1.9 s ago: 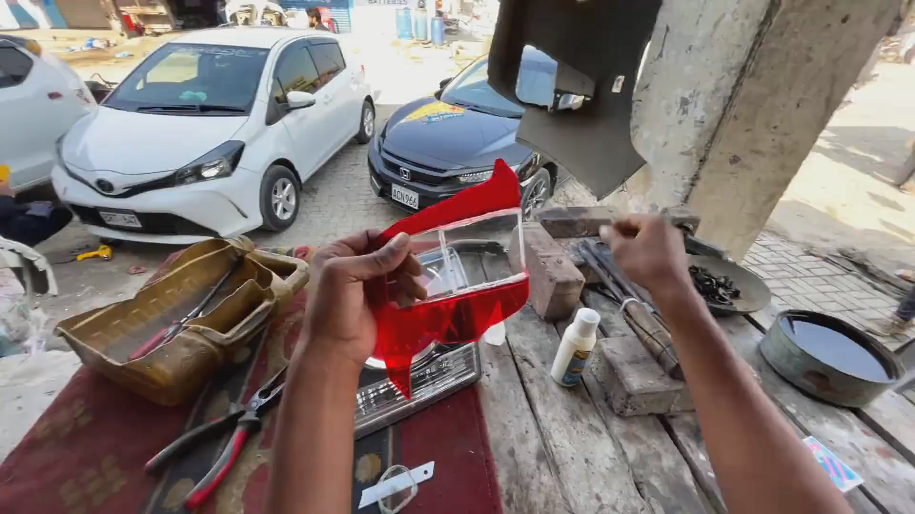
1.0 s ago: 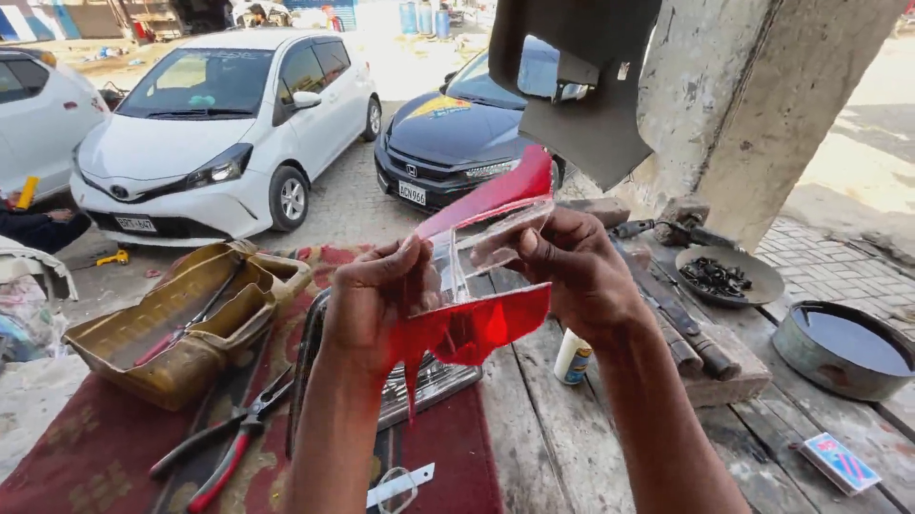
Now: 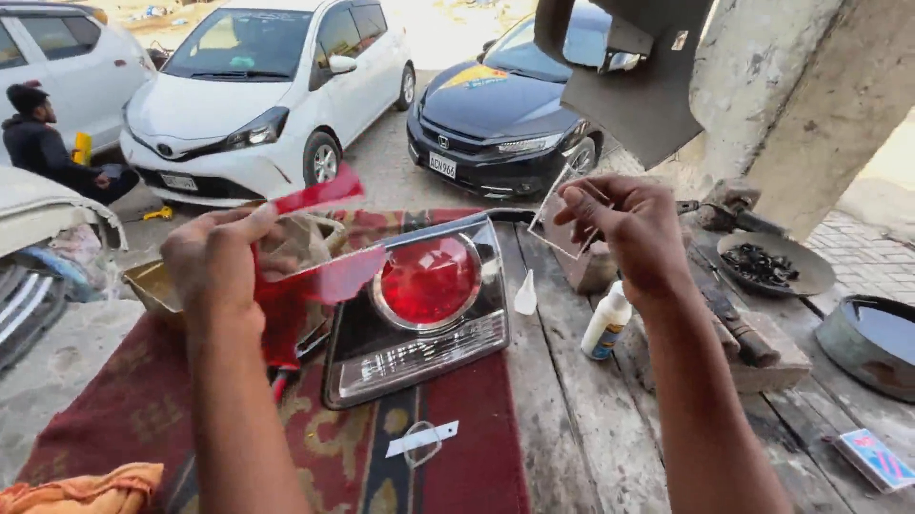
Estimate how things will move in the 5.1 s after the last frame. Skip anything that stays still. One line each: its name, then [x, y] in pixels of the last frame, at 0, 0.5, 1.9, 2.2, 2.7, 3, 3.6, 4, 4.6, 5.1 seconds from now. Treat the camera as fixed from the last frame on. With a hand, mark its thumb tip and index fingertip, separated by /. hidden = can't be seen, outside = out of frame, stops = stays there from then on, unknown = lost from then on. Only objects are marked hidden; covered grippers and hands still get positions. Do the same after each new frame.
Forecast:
red broken lens cover: [303, 271] [250, 324] [269, 352] stops
clear square plastic piece: [569, 213] [555, 215] [534, 253] [526, 251] [545, 239] [570, 222] [648, 192] [640, 195] [656, 188] [654, 189]
tail light with round red lens: [420, 308] [420, 308] [533, 332] [516, 328] [522, 337] [481, 332] [457, 327] [455, 283] stops
white cone nozzle: [526, 294] [526, 294] hidden hidden hidden hidden hidden hidden hidden [614, 359]
left hand: [272, 214]/[263, 212] [219, 291]/[215, 293] [508, 270]/[505, 256] [488, 253]/[506, 249] [500, 289]/[500, 274] [439, 288]/[444, 261] [459, 255]/[437, 240] [538, 282]/[529, 271] [568, 314]/[564, 311] [607, 367]/[611, 359]
right hand: [562, 194]/[558, 195] [548, 193]/[543, 196] [525, 265]/[517, 181] [515, 267]/[520, 221] [544, 233]/[544, 200] [576, 209]/[581, 178] [662, 170]/[662, 157] [659, 172]/[658, 164] [675, 165]/[674, 157] [673, 167]/[673, 158]

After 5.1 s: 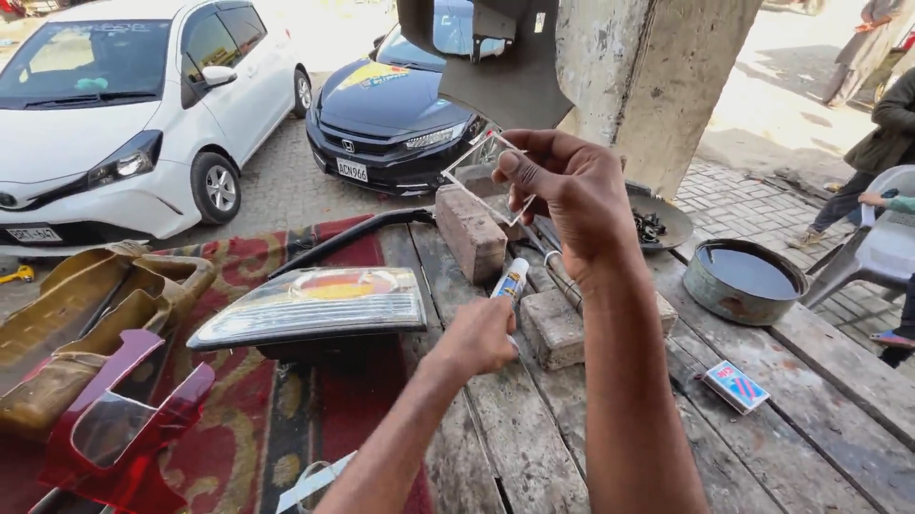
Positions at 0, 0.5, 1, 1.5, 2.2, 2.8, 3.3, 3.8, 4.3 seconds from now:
clear square plastic piece: [490, 177] [497, 174] [484, 180] [475, 185] [474, 188] [397, 229] [352, 257] [312, 244] [300, 276]
tail light with round red lens: [317, 307] [317, 307] [317, 307] [317, 307] [317, 307] [322, 311] [327, 330] [333, 338] [302, 358]
white glue bottle: [509, 283] [509, 289] [500, 288] [494, 284] [481, 295] stops
white cone nozzle: [512, 344] [500, 358] stops
left hand: [508, 352]/[511, 344] [517, 284]/[499, 304] [517, 309]/[489, 298] [520, 307]/[474, 280] [464, 246]/[458, 240] [286, 289]/[267, 287] [271, 310]/[264, 294] [266, 285]/[277, 297] [274, 285]/[275, 266]
right hand: [499, 153]/[505, 143] [504, 149]/[509, 139] [490, 155]/[499, 145] [478, 160]/[488, 146] [475, 164]/[486, 148] [395, 209]/[399, 195] [349, 234]/[347, 216] [299, 226]/[295, 196] [290, 256]/[289, 236]

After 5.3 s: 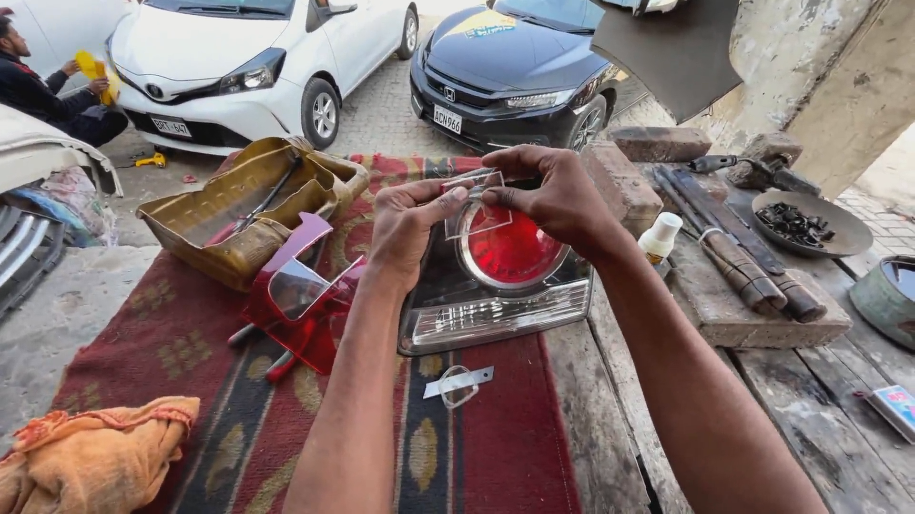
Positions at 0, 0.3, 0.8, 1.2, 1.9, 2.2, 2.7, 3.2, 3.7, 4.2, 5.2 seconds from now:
clear square plastic piece: [476, 204] [480, 205] [482, 204] [484, 207] [485, 204] [486, 203] [485, 203] [499, 183] [488, 202] stops
left hand: [468, 189]/[465, 179] [455, 195]/[461, 172] [462, 200]/[462, 174] [443, 190]/[457, 176] [452, 203]/[459, 178] [457, 202]/[460, 178] [445, 213]/[457, 182] [440, 216]/[461, 183] [440, 214]/[459, 183] [444, 215]/[458, 182] [455, 207]/[457, 176]
right hand: [477, 204]/[479, 167] [478, 199]/[479, 167] [487, 231]/[479, 164] [485, 242]/[481, 164] [488, 241]/[484, 168] [488, 241]/[481, 167] [490, 240]/[484, 168] [500, 232]/[502, 148] [488, 244]/[482, 168] stops

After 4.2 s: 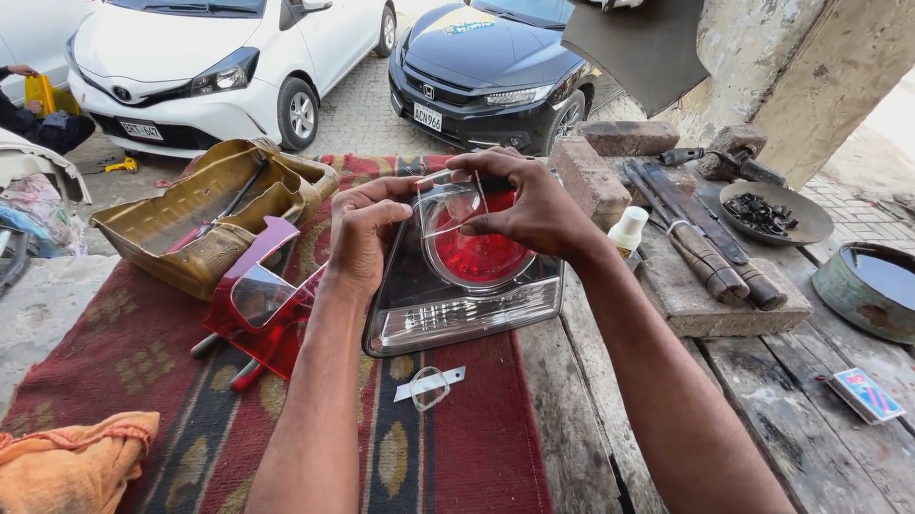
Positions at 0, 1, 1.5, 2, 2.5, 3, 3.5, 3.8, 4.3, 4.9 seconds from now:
clear square plastic piece: [452, 201] [450, 203] [449, 206] [436, 193] [441, 206] [442, 204] [440, 206] [439, 206] [436, 205] [428, 198]
left hand: [409, 214]/[425, 180] [420, 206]/[423, 174] [417, 208]/[426, 173] [401, 161]/[437, 181] [410, 163]/[419, 183] [440, 187]/[428, 183] [434, 226]/[423, 180] [444, 235]/[429, 164] [441, 232]/[427, 161] [431, 230]/[419, 150]
right hand: [456, 239]/[447, 166] [454, 240]/[445, 168] [453, 244]/[444, 169] [421, 229]/[456, 181] [408, 234]/[457, 191] [431, 249]/[450, 163] [433, 244]/[442, 157] [429, 246]/[438, 156] [430, 243]/[439, 154] [459, 220]/[446, 164]

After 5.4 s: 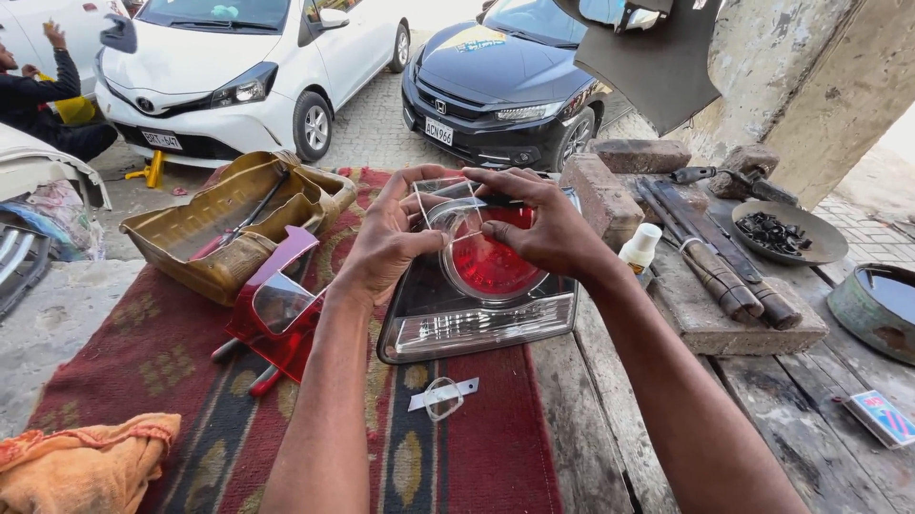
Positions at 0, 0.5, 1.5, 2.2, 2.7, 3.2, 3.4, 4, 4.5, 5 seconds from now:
clear square plastic piece: [448, 210] [449, 211] [454, 220] [502, 380] [493, 389] stops
metal cutter blade: [443, 393] [443, 393] [443, 393] [443, 393] hidden hidden hidden [473, 196] [462, 198] [461, 222]
left hand: [451, 244]/[443, 166] [453, 245]/[445, 170] [433, 199]/[450, 192] [436, 178]/[452, 189] [444, 184]/[460, 200] [443, 183]/[463, 200] [442, 182]/[464, 200] [434, 188]/[442, 204] [459, 201]/[457, 214] [429, 176]/[453, 193]
right hand: [475, 230]/[460, 171] [470, 242]/[462, 171] [463, 259]/[462, 169] [534, 392]/[488, 358] [436, 416]/[420, 403] [441, 418]/[412, 405] [447, 407]/[407, 418] [516, 189]/[525, 175] [456, 221]/[451, 192] [456, 245]/[458, 210]

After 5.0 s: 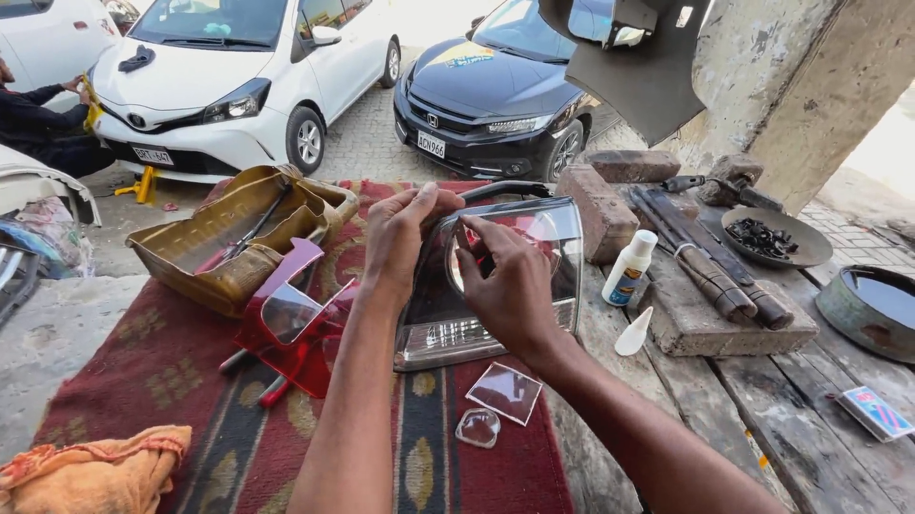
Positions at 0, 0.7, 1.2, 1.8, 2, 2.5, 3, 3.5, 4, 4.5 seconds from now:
metal cutter blade: [466, 228] [461, 224] [458, 225] [449, 227] [450, 227] [445, 230] [446, 231] [450, 235] [454, 241] [456, 244]
left hand: [434, 185]/[458, 201] [437, 202]/[454, 198] [437, 202]/[453, 199] [442, 212]/[454, 199] [433, 240]/[451, 206] [446, 239]/[452, 199] stops
right hand: [461, 251]/[462, 217] [466, 244]/[461, 210] [461, 248]/[454, 215] [456, 245]/[446, 221] [456, 246]/[445, 219] [456, 248]/[444, 218] [460, 251]/[446, 223] [463, 257]/[450, 231] [466, 264]/[453, 237] [465, 269]/[453, 242]

